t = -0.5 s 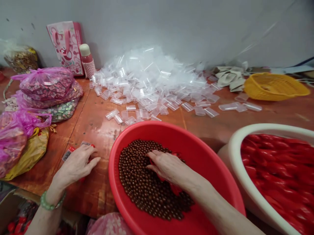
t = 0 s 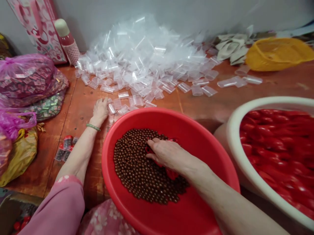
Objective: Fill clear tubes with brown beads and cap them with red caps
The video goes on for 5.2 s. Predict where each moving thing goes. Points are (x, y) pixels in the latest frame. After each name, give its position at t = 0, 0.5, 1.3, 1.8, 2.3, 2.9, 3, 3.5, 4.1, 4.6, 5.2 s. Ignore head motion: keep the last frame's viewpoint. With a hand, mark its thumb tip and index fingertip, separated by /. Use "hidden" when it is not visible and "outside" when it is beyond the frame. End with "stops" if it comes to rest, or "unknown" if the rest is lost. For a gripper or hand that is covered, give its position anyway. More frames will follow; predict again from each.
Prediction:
clear plastic tube: hidden (129, 124) (151, 137) hidden hidden (140, 168) (142, 164) (140, 159) (136, 155) (138, 157) (139, 155)
clear plastic tube: hidden (122, 125) (136, 145) (136, 132) (136, 131) (140, 147) (146, 145) (142, 145) stops
left hand: (105, 107)/(109, 102) (124, 129)/(126, 124) (129, 148)/(129, 146) (133, 140)/(136, 131) (132, 138)/(135, 129) (137, 154)/(146, 143) (137, 156)/(146, 144) (149, 169)/(151, 159) (148, 166)/(150, 158) (145, 168)/(150, 160) (145, 165)/(148, 156)
right hand: (149, 154)/(150, 149) (142, 138)/(137, 124) (154, 138)/(154, 137) (142, 134)/(141, 136) unknown

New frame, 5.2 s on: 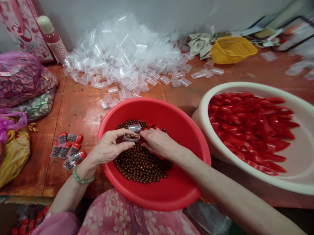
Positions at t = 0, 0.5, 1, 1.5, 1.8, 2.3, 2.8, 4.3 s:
clear plastic tube: (131, 138) (123, 138) (125, 137) (128, 133) (130, 133) (131, 141) (129, 142) (125, 139)
red plastic cap: hidden (142, 131) (137, 137) (140, 131) (140, 126) (145, 127) (138, 130) (142, 129)
left hand: (137, 145)/(138, 138) (137, 143)/(134, 137) (140, 142)/(134, 136) (148, 139)/(144, 135) (146, 142)/(145, 135) (142, 146)/(143, 146) (141, 147)/(143, 146) (138, 147)/(139, 140)
right hand: (143, 143)/(141, 141) (142, 134)/(138, 129) (141, 137)/(138, 131) (140, 133)/(134, 122) (143, 127)/(136, 118) (143, 127)/(138, 121) (135, 131)/(133, 127) (140, 130)/(136, 126)

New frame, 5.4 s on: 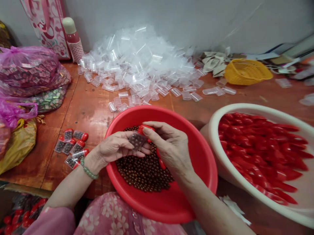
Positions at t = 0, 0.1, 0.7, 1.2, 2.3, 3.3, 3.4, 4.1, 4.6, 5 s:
clear plastic tube: (137, 140) (138, 141) (132, 139) (132, 140) (97, 140) (74, 147) stops
clear plastic tube: hidden hidden hidden hidden (141, 135) (138, 137) (137, 143) (135, 171) (133, 153) (133, 152)
red plastic cap: (146, 131) (142, 130) (134, 128) (135, 130) (102, 139) (81, 143) stops
left hand: (135, 150)/(147, 141) (134, 148)/(146, 142) (135, 136)/(141, 138) (137, 135)/(142, 141) (102, 131)/(109, 138) (109, 148)/(113, 144) (117, 152)/(122, 149) (137, 179)/(133, 158) (139, 156)/(145, 152) (142, 160)/(140, 150)
right hand: (144, 129)/(144, 126) (140, 130)/(140, 126) (124, 147)/(134, 122) (126, 144)/(133, 124) (143, 137)/(141, 130) (134, 135)/(136, 134) (133, 139)/(136, 141) (130, 163)/(134, 165) (133, 147)/(134, 155) (147, 148)/(140, 142)

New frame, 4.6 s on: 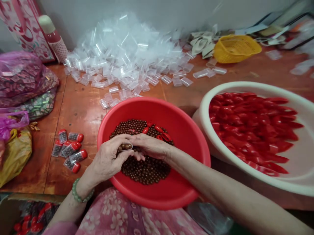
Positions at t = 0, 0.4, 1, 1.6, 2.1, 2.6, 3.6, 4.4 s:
clear plastic tube: (125, 148) (125, 148) (126, 149) (125, 142) (131, 143) (126, 138) (129, 141) (128, 145)
red plastic cap: hidden hidden hidden hidden hidden hidden (156, 174) (145, 133)
left hand: (130, 151)/(136, 147) (134, 154)/(132, 145) (140, 156)/(136, 154) (135, 148)/(133, 142) (140, 148)/(140, 142) (136, 148)/(136, 136) (137, 151)/(140, 143) (137, 154)/(138, 147)
right hand: (125, 143)/(128, 150) (136, 143)/(130, 137) (130, 155)/(134, 151) (135, 152)/(140, 151) (158, 138)/(160, 139) (159, 146)/(153, 141) (162, 167)/(159, 166) (138, 139)/(138, 142)

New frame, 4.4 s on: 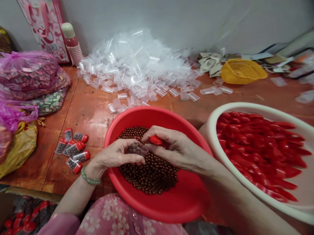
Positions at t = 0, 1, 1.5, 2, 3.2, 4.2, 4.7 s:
clear plastic tube: (137, 150) (136, 149) (137, 151) (128, 139) (129, 141) (136, 150) (140, 154)
red plastic cap: (156, 140) (158, 146) (160, 150) (150, 141) (142, 145) (148, 149) (147, 148)
left hand: (147, 160)/(147, 154) (144, 161)/(143, 152) (143, 161)/(145, 156) (143, 147)/(136, 143) (140, 146)/(139, 143) (145, 150)/(144, 151) (149, 155)/(148, 150)
right hand: (149, 145)/(148, 147) (145, 153)/(148, 152) (145, 156)/(154, 157) (147, 149)/(148, 151) (148, 149)/(137, 141) (149, 146)/(146, 141) (150, 145)/(148, 141)

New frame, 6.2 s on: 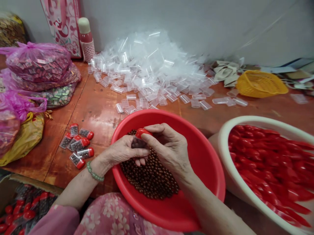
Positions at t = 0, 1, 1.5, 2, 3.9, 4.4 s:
red plastic cap: (143, 133) (138, 133) (136, 130) (135, 132) hidden hidden
left hand: (156, 153)/(148, 159) (148, 143)/(139, 153) (128, 119)/(135, 146) (131, 121)/(131, 143) unknown
right hand: (142, 134)/(144, 132) (131, 147)/(136, 129) (126, 146)/(136, 128) (127, 145)/(135, 138) (124, 166)/(127, 156) (137, 152)/(142, 159)

